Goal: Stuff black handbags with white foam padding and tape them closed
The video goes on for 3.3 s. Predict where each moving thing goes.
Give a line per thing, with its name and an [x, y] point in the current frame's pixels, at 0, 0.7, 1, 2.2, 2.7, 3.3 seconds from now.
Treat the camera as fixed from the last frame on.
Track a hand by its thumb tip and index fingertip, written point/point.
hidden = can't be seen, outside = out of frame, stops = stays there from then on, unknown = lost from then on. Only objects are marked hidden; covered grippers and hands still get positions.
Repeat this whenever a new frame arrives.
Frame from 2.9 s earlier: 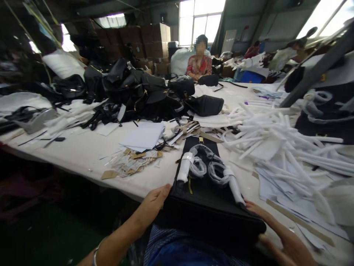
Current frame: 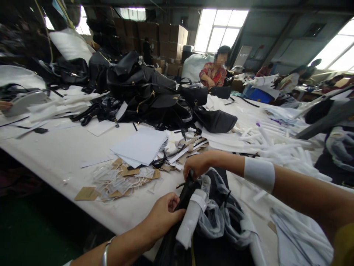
black handbag with wrapped straps: [209, 225] [211, 225] [211, 226] [222, 257] [212, 249] [215, 245]
left hand: [187, 212]/[180, 208] [190, 192]/[187, 197] [191, 193]/[188, 194] [156, 258]/[175, 227] [184, 236]/[177, 228] [201, 254]/[216, 240]
right hand: [196, 181]/[186, 184] [193, 185]/[189, 183] [192, 187]/[186, 183] outside outside [250, 249]/[247, 253]

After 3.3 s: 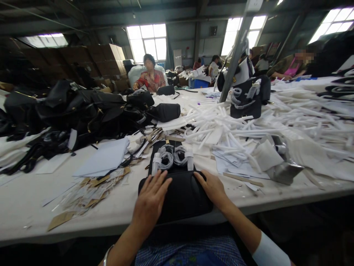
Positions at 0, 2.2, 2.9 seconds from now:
black handbag with wrapped straps: [174, 183] [173, 174] [172, 184]
white foam sheet: [174, 124] [171, 124] [196, 153]
left hand: [163, 191]/[169, 177] [177, 193]/[182, 183] [177, 200]/[182, 183]
right hand: [196, 173]/[199, 178] [182, 119]/[178, 116] [210, 168]/[206, 163]

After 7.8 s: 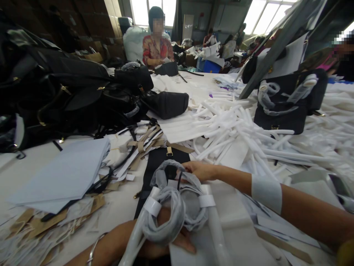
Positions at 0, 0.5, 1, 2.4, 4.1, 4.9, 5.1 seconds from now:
black handbag with wrapped straps: [174, 218] [171, 227] [172, 237] [166, 240] [170, 239] [169, 241] [167, 242]
white foam sheet: [213, 225] [174, 235] [169, 242] [166, 230] [168, 228] [168, 235] [169, 236]
right hand: [183, 186]/[181, 179] [182, 183]/[177, 182] [225, 205]/[212, 203] [223, 257]/[215, 257] [216, 247]/[212, 254] outside/[223, 258] outside

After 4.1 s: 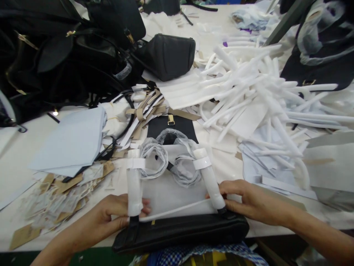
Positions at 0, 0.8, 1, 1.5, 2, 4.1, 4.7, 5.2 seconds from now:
black handbag with wrapped straps: [177, 196] [176, 197] [174, 198] [179, 196] [177, 194] [179, 196] [182, 195] [184, 194]
left hand: [133, 219]/[146, 215] [115, 263]/[137, 220] outside/[141, 226] unknown
right hand: [221, 202]/[216, 206] [246, 226]/[226, 210] [245, 252]/[226, 219] [242, 253]/[215, 200] [234, 194]/[224, 187] [219, 212]/[219, 202] [300, 158]/[282, 148] outside

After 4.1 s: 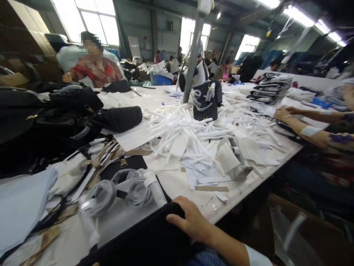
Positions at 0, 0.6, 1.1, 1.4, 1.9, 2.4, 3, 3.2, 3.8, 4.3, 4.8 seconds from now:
black handbag with wrapped straps: [136, 222] [139, 220] [141, 218] [137, 234] [135, 239] [133, 233] [131, 222] [132, 222] [137, 230] [137, 241] [130, 248]
white foam tube: hidden hidden [214, 136] [218, 170] [186, 193] [148, 222] [149, 233] [143, 233] hidden hidden hidden
right hand: [168, 217]/[172, 211] [193, 157]/[189, 155] [222, 141]/[220, 139] [255, 177]/[248, 170] [213, 184]/[209, 180] [172, 207]/[168, 206] [176, 209]/[176, 208] [174, 205]/[175, 208] [165, 206]/[163, 200] [173, 216]/[172, 201] [158, 215]/[151, 220]

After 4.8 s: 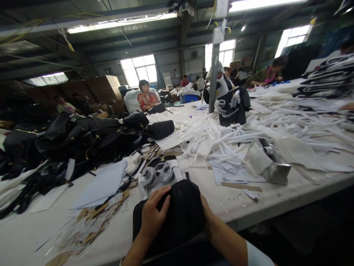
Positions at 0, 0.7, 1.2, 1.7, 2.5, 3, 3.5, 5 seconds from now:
black handbag with wrapped straps: [169, 203] [168, 196] [178, 191] [173, 200] [163, 207] [160, 210] stops
left hand: [168, 196]/[171, 188] [160, 194]/[156, 180] [167, 209]/[173, 199] [157, 244]/[164, 239] [148, 200]/[146, 191] [150, 201]/[146, 191] [141, 204]/[151, 203] [149, 212]/[151, 203]
right hand: [186, 186]/[182, 191] [191, 177]/[170, 180] [164, 210]/[158, 192] [171, 211]/[162, 203] [161, 186]/[154, 167] [167, 181]/[159, 183] [171, 175]/[165, 177] [149, 205]/[146, 198]

